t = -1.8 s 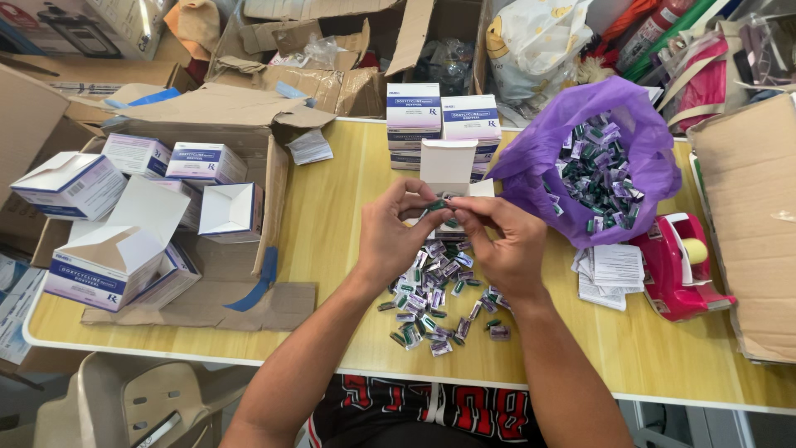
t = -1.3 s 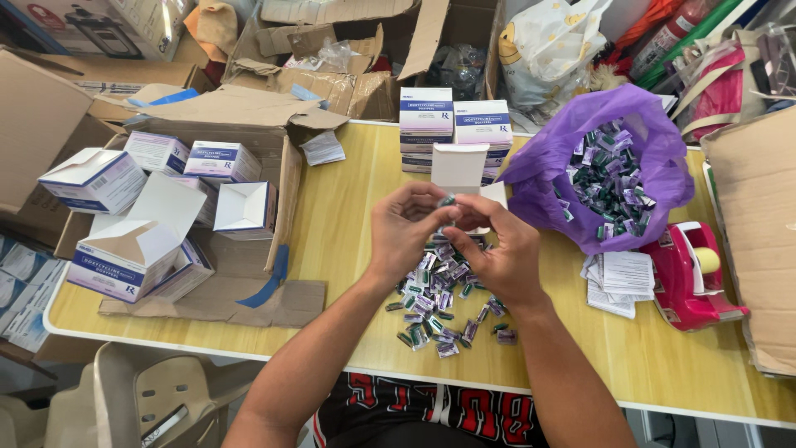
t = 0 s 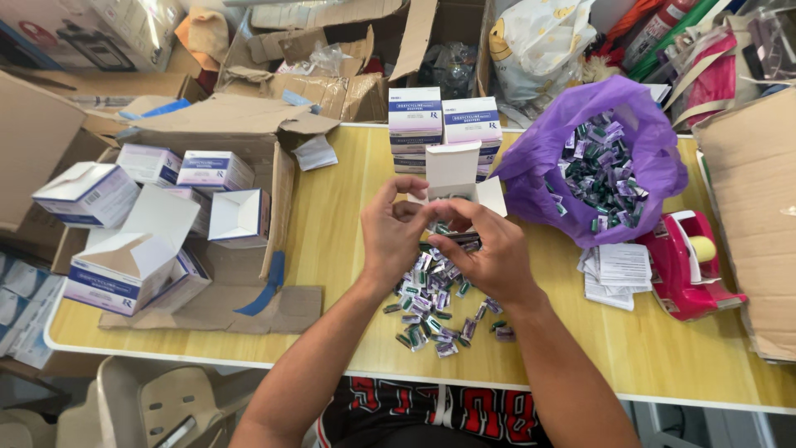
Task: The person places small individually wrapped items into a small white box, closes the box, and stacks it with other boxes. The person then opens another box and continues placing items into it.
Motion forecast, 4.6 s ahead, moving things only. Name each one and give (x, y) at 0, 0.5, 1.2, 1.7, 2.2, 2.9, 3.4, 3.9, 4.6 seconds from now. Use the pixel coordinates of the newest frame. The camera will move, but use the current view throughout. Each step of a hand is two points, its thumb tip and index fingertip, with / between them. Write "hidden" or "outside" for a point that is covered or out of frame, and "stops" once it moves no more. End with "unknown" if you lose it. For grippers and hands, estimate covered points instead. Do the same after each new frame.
left hand: (440, 206)/(428, 192) (439, 205)/(435, 190) (469, 250)/(455, 240) (466, 316)/(478, 267) (457, 280)/(468, 275) (447, 216)/(450, 203) (432, 205)/(432, 188) (441, 208)/(444, 193) (446, 213)/(441, 200)
right hand: (431, 238)/(445, 206) (471, 205)/(478, 190) (490, 201)/(487, 186) (496, 191)/(500, 182) (493, 192)/(494, 185) (458, 214)/(458, 199) (465, 208)/(464, 195) (452, 221)/(461, 202) (465, 211)/(466, 201)

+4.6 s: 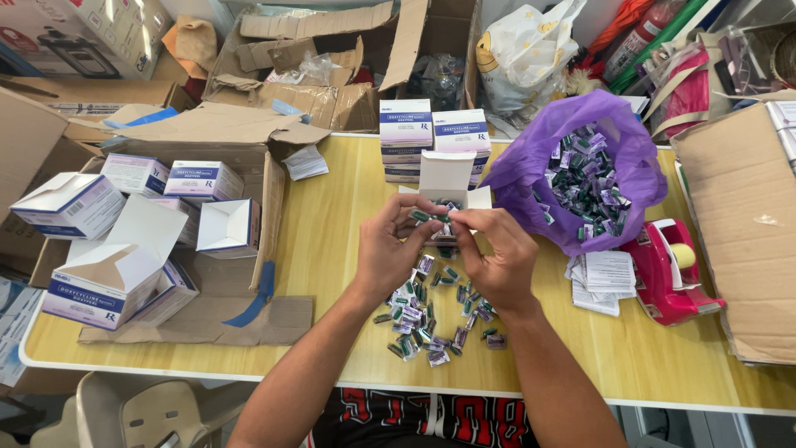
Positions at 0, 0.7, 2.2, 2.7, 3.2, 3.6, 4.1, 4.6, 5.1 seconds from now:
handful of wrapped green capsules: hidden hidden hidden hidden (434, 262) (434, 255) (437, 256) (443, 220) (451, 218)
left hand: (436, 224)/(431, 211) (444, 217)/(425, 205) (440, 222)/(417, 212) (413, 319)/(405, 247) (434, 275)/(436, 254) (444, 273)/(440, 248) (441, 268)/(442, 250) (433, 226)/(427, 212) (438, 206)/(439, 192)
right hand: (455, 222)/(455, 212) (461, 212)/(462, 200) (498, 188)/(500, 184) (470, 306)/(492, 261) (451, 275)/(452, 262) (449, 270)/(449, 249) (450, 270)/(447, 253) (462, 225)/(469, 211) (466, 217)/(473, 203)

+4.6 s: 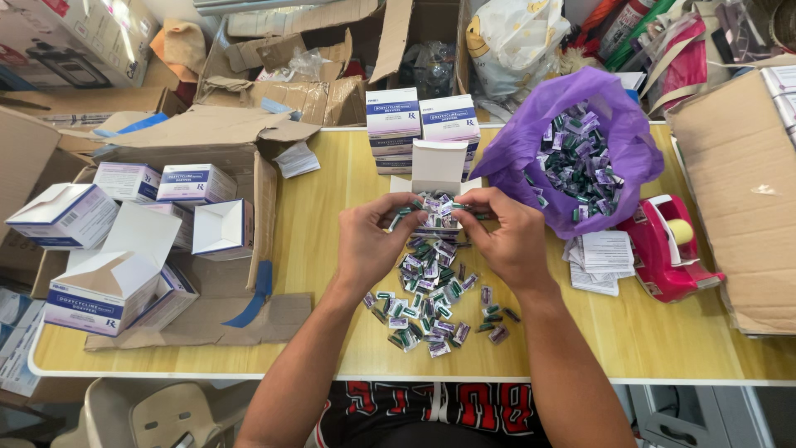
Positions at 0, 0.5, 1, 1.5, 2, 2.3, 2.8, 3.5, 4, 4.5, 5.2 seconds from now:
handful of wrapped green capsules: (434, 208) (442, 206) (433, 205) (429, 199) (408, 201) (422, 203) hidden hidden hidden hidden hidden
handful of wrapped green capsules: hidden hidden hidden hidden hidden hidden hidden hidden (445, 265) (443, 238) (445, 228)
left hand: (425, 215)/(418, 201) (428, 194)/(428, 180) (413, 190)/(414, 174) (412, 190)/(408, 179) (427, 203)/(411, 184) (429, 200)/(409, 187) (420, 193)/(423, 160) (425, 317)/(423, 252) (429, 281)/(424, 247) (429, 250)/(429, 232) (446, 242)/(440, 218)
right hand: (454, 213)/(460, 198) (457, 204)/(464, 190) (449, 206)/(455, 182) (455, 203)/(464, 181) (465, 196)/(480, 188) (448, 207)/(462, 178) (464, 201)/(485, 185) (453, 222)/(468, 222) (441, 300)/(434, 235) (446, 253)/(442, 226) (444, 240)/(441, 217)

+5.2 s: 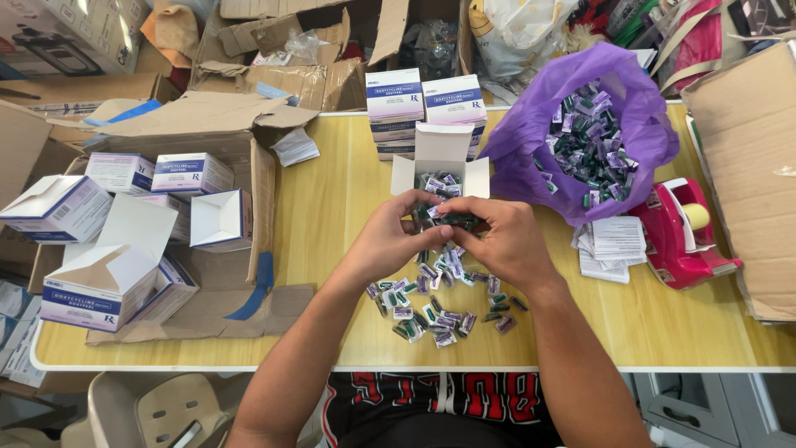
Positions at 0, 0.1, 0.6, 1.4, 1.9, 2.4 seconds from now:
handful of wrapped green capsules: (448, 218) (449, 217) (444, 213) (451, 162) (457, 160) (434, 171)
left hand: (448, 232)/(442, 207) (447, 227)/(441, 203) (439, 210)/(441, 202) (440, 171)/(436, 158) (429, 175)/(423, 167) (425, 172)/(417, 164)
right hand: (447, 231)/(444, 206) (447, 228)/(445, 204) (448, 222)/(446, 200) (466, 170)/(465, 152) (490, 155)/(497, 141) (452, 176)/(456, 159)

